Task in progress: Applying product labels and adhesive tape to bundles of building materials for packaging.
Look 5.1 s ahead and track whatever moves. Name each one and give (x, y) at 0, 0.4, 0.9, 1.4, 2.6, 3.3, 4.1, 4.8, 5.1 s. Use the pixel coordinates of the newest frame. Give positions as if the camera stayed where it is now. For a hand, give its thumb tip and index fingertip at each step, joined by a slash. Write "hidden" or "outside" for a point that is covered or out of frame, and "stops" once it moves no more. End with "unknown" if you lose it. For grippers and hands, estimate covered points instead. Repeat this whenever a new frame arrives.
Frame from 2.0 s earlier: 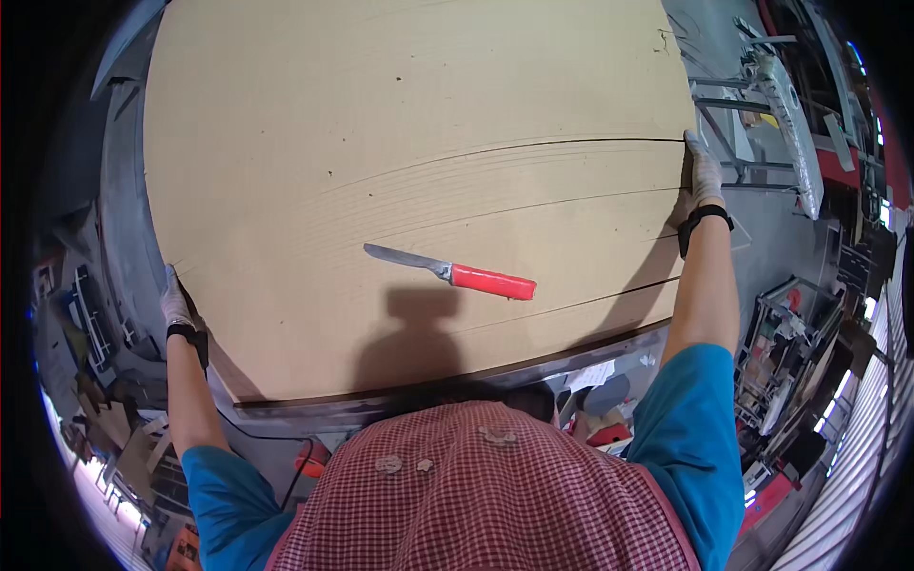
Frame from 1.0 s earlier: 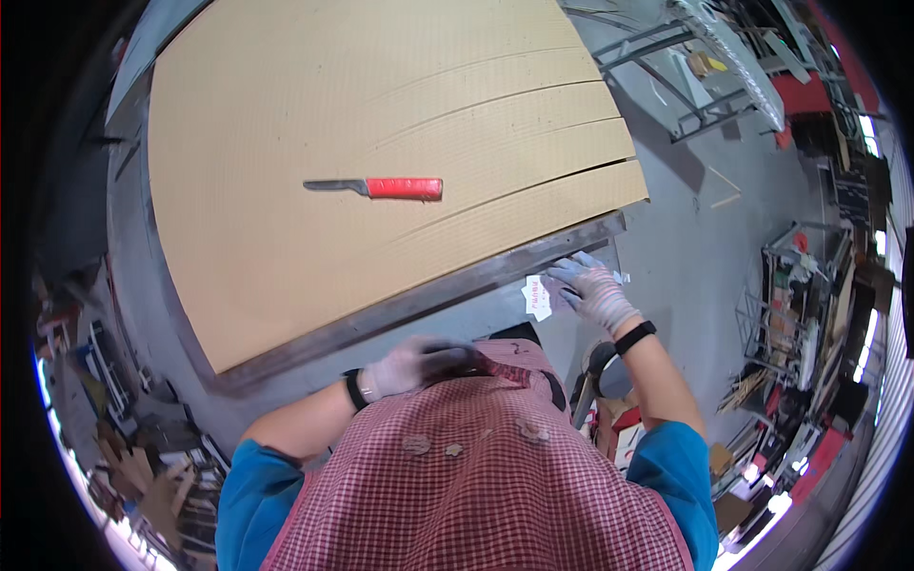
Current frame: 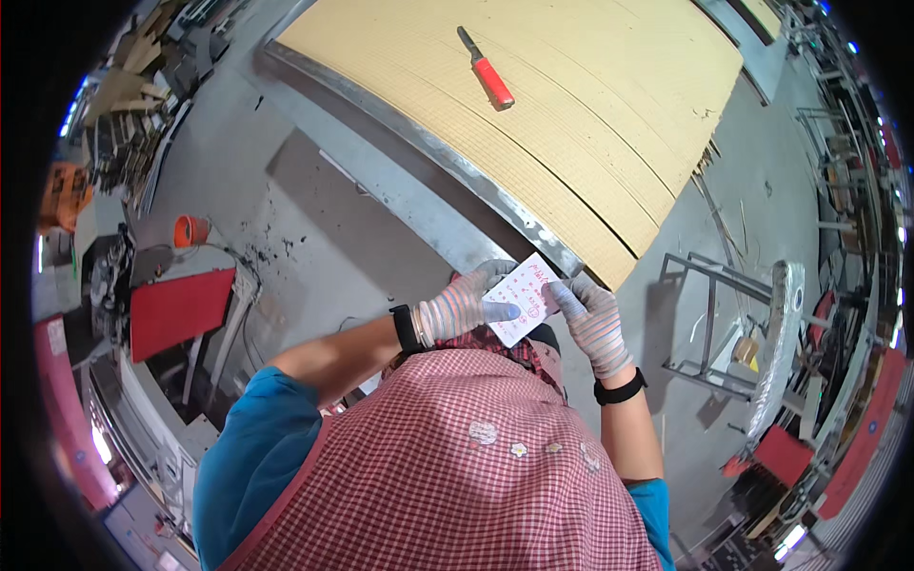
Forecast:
stack of white product labels: (521, 300) (541, 321) (583, 312) (632, 281) (663, 233) (681, 207) (688, 174) (714, 148) (719, 147)
white label with red print: hidden (587, 243) (574, 225) stops
white label with red print: hidden hidden hidden (612, 246) (597, 205) stops
left hand: (521, 306)/(522, 274) (534, 308)/(527, 301) (579, 316)/(566, 305) (629, 284)/(606, 275) (663, 244)/(651, 243) (676, 209)/(671, 211) (684, 166)/(671, 167) (711, 149)/(699, 152) (718, 143)/(705, 147)
right hand: (550, 288)/(552, 297) (583, 223)/(587, 214) (578, 230)/(573, 209) (612, 219)/(608, 216) (641, 171)/(638, 165) (680, 166)/(664, 159) (693, 152)/(693, 153) (705, 117)/(700, 116) (668, 76)/(668, 75)

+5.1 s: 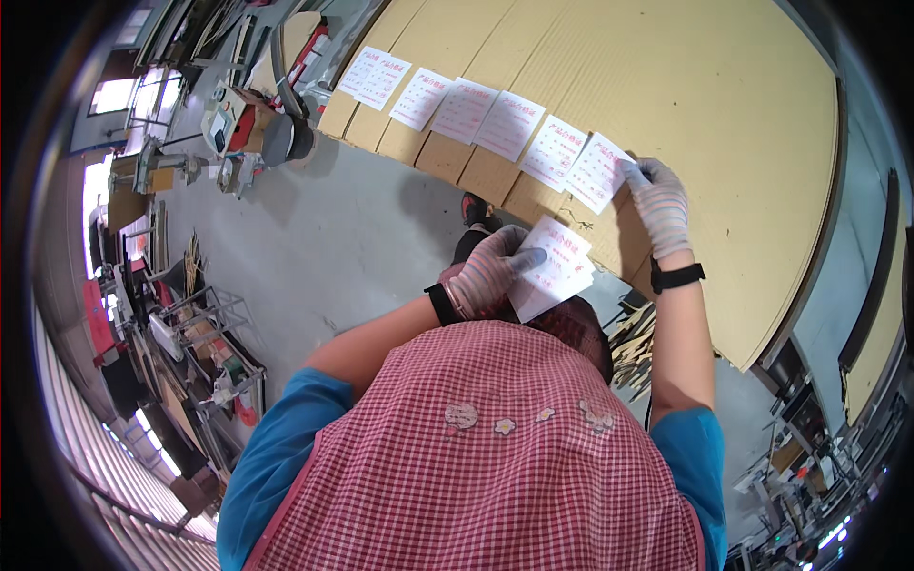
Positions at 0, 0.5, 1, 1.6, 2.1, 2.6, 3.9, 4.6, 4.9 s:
stack of white product labels: (548, 268) (586, 288) (608, 278) (599, 285) (622, 318) (678, 334) (694, 337) (694, 350) (632, 232)
white label with red print: hidden (627, 219) (648, 202) stops
white label with red print: hidden hidden hidden hidden (690, 269) (705, 245) stops
white label with red print: hidden hidden hidden hidden hidden hidden (746, 309) (748, 289) (748, 289)
left hand: (544, 253)/(540, 243) (585, 269)/(580, 258) (603, 254)/(600, 260) (605, 273)/(600, 269) (635, 308)/(636, 294) (684, 335)/(677, 321) (699, 330)/(687, 318) (706, 333)/(700, 321) (627, 223)/(624, 209)
right hand: (627, 165)/(637, 175) (663, 206)/(659, 208) (671, 239)/(674, 227) (699, 232)/(699, 236) (719, 268)/(711, 268) (731, 302)/(720, 294) (761, 309)/(752, 311) (783, 316)/(778, 313) (803, 309)/(795, 300)

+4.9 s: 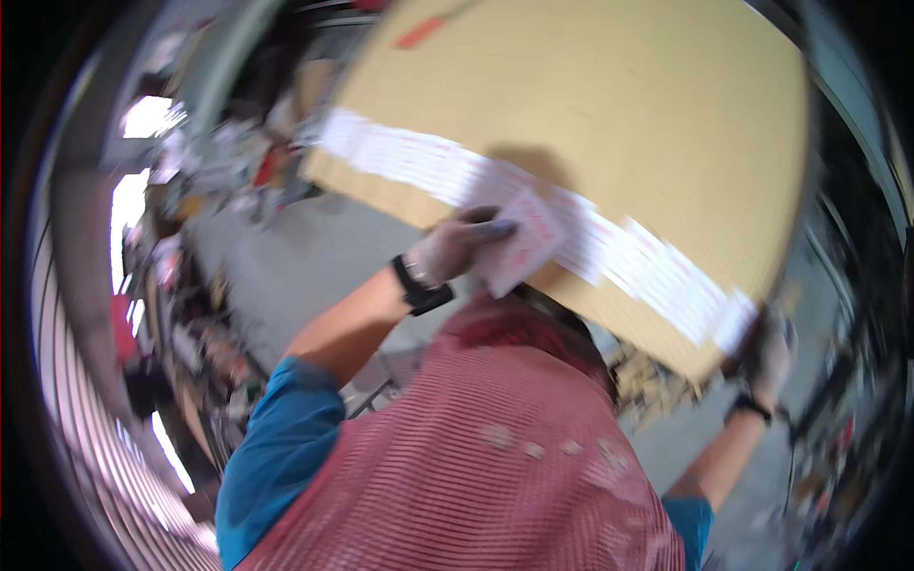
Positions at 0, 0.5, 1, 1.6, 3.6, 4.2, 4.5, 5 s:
stack of white product labels: (520, 241) (348, 80) (352, 69) hidden hidden (351, 54) stops
foil-topped metal support stand: hidden hidden hidden hidden (413, 468) (319, 355) (298, 297) (301, 275)
white label with red print: (734, 321) (715, 281) (722, 301) (708, 310) stops
left hand: (505, 232)/(516, 222) (345, 74)/(348, 77) (347, 63)/(357, 66) (372, 29)/(358, 21) (397, 413)/(410, 404) (337, 320)/(351, 327) (316, 252)/(335, 256) (324, 122)/(332, 121)
right hand: (777, 314)/(769, 306) (770, 304)/(769, 310) (773, 331)/(779, 339) (693, 443)/(704, 448) (441, 506)/(443, 505) (364, 391)/(375, 387) (349, 320)/(354, 321) (373, 243)/(388, 254)

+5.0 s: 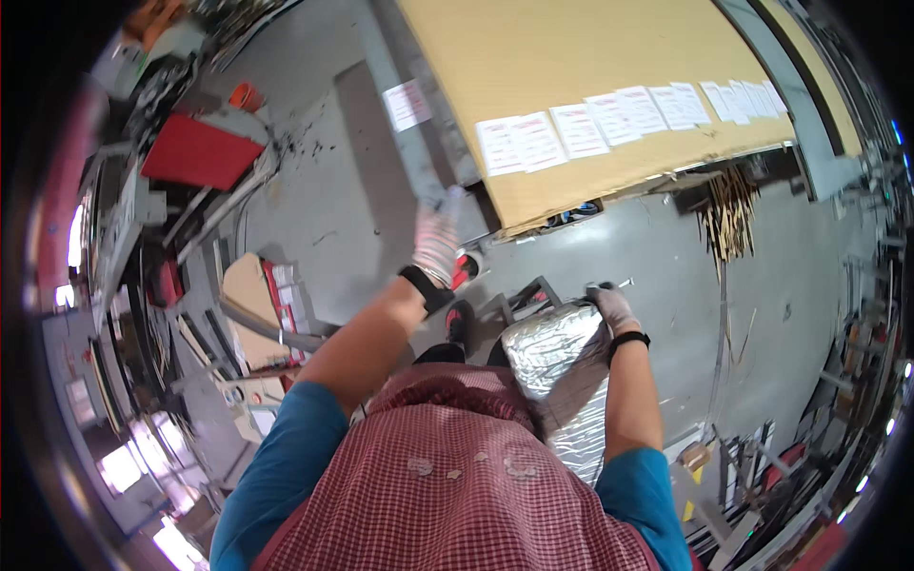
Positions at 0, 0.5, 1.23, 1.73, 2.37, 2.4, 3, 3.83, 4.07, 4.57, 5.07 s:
long bundle of tan strips: hidden hidden hidden hidden hidden hidden (446, 62) (456, 78) (463, 84) (492, 161) (498, 181)
foil-topped metal support stand: (574, 393) (638, 396) hidden hidden hidden hidden (570, 427) stops
roll of white tape: hidden hidden (804, 132) (774, 85) (799, 146) (796, 163) (544, 257) (585, 281) (589, 273) (590, 310) (585, 302)
white label with red print: (498, 146) (498, 146) (498, 146) (498, 146) (498, 146) (498, 146) (498, 146) (538, 203) (541, 205) (535, 265) (534, 264)
left hand: (453, 203)/(453, 200) (444, 163)/(471, 170) (390, 95)/(391, 119) (373, 115)/(353, 144) (410, 130)/(411, 136) (414, 134)/(416, 139) (552, 214)/(551, 171) (541, 227)/(535, 231) (547, 218)/(530, 222) (543, 282)/(531, 277) (527, 300)/(523, 271)
right hand: (591, 289)/(599, 289) (678, 306)/(679, 310) (790, 120)/(799, 128) (756, 72)/(767, 85) (791, 133)/(794, 139) (786, 149)/(788, 153) (538, 239)/(532, 250) (568, 269)/(574, 270) (564, 284)/(580, 260) (563, 331)/(585, 305) (591, 341)/(586, 311)

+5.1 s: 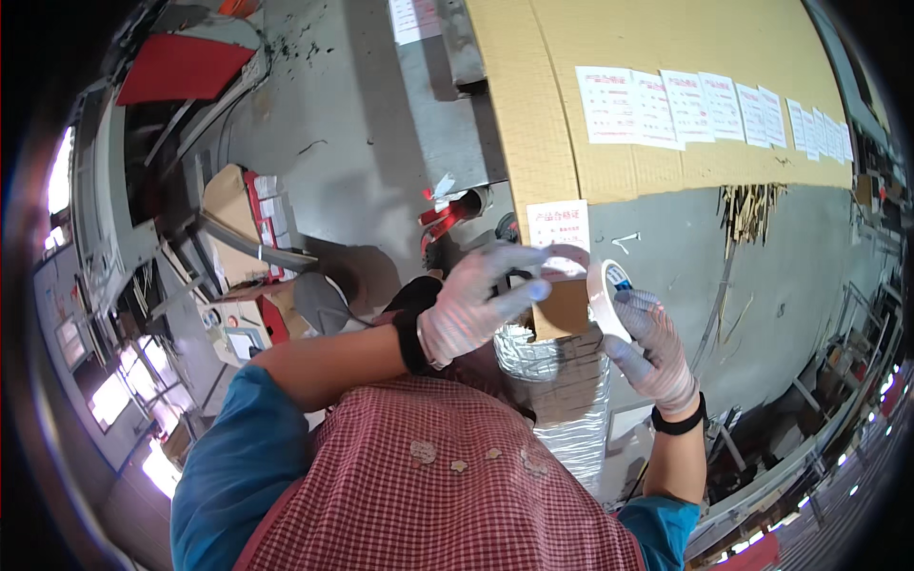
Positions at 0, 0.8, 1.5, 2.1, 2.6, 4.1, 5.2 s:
long bundle of tan strips: (531, 121) (531, 121) (538, 134) (535, 138) (547, 188) (555, 229) (564, 305)
roll of white tape: (611, 298) (644, 253) (509, 283) (608, 254) (634, 303) (604, 237) (616, 227)
white label with red print: (558, 237) (558, 237) (561, 236) (563, 242) (566, 438) (572, 413) hidden
left hand: (544, 286)/(544, 245) (514, 272)/(496, 279) (507, 276)/(507, 270) (544, 287)/(536, 254) (533, 339)/(524, 327) (545, 282)/(538, 246) (512, 239)/(512, 239)
right hand: (607, 347)/(609, 309) (601, 265)/(605, 249) (532, 290)/(570, 237) (593, 244)/(593, 244) (580, 340)/(587, 302) (584, 236)/(584, 229) (586, 228)/(585, 218)

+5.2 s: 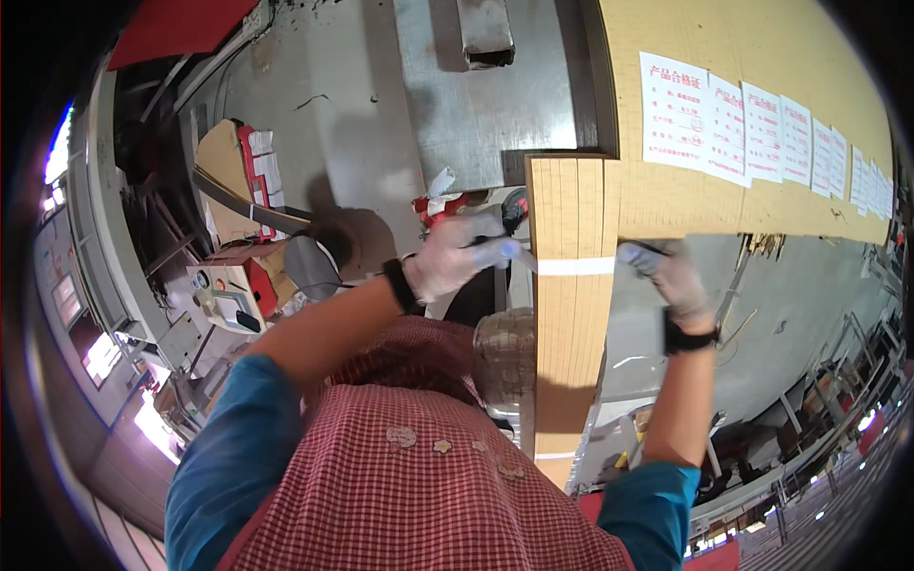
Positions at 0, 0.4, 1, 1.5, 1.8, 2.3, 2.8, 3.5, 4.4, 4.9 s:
long bundle of tan strips: (570, 340) (567, 358) (565, 383) (549, 370) (397, 345) (448, 390) (463, 393) (433, 438) (515, 332) (479, 369)
roll of white tape: (646, 257) (615, 260) (547, 267) (622, 376) (472, 460) hidden hidden hidden hidden (744, 199)
left hand: (520, 252)/(519, 250) (529, 245)/(538, 254) (552, 286)/(560, 240) (552, 248)/(564, 220) (350, 206)/(380, 215) (439, 362)/(456, 383) (452, 377)/(461, 389) (358, 528)/(410, 516) (439, 228)/(470, 225) (447, 189)/(437, 142)
right hand: (611, 256)/(610, 236) (566, 290)/(625, 241) (533, 305)/(537, 259) (607, 379)/(616, 352) (452, 473)/(467, 436) (442, 364)/(441, 363) (454, 390)/(455, 377) (459, 471)/(485, 452) (521, 485)/(538, 479) (712, 188)/(765, 142)

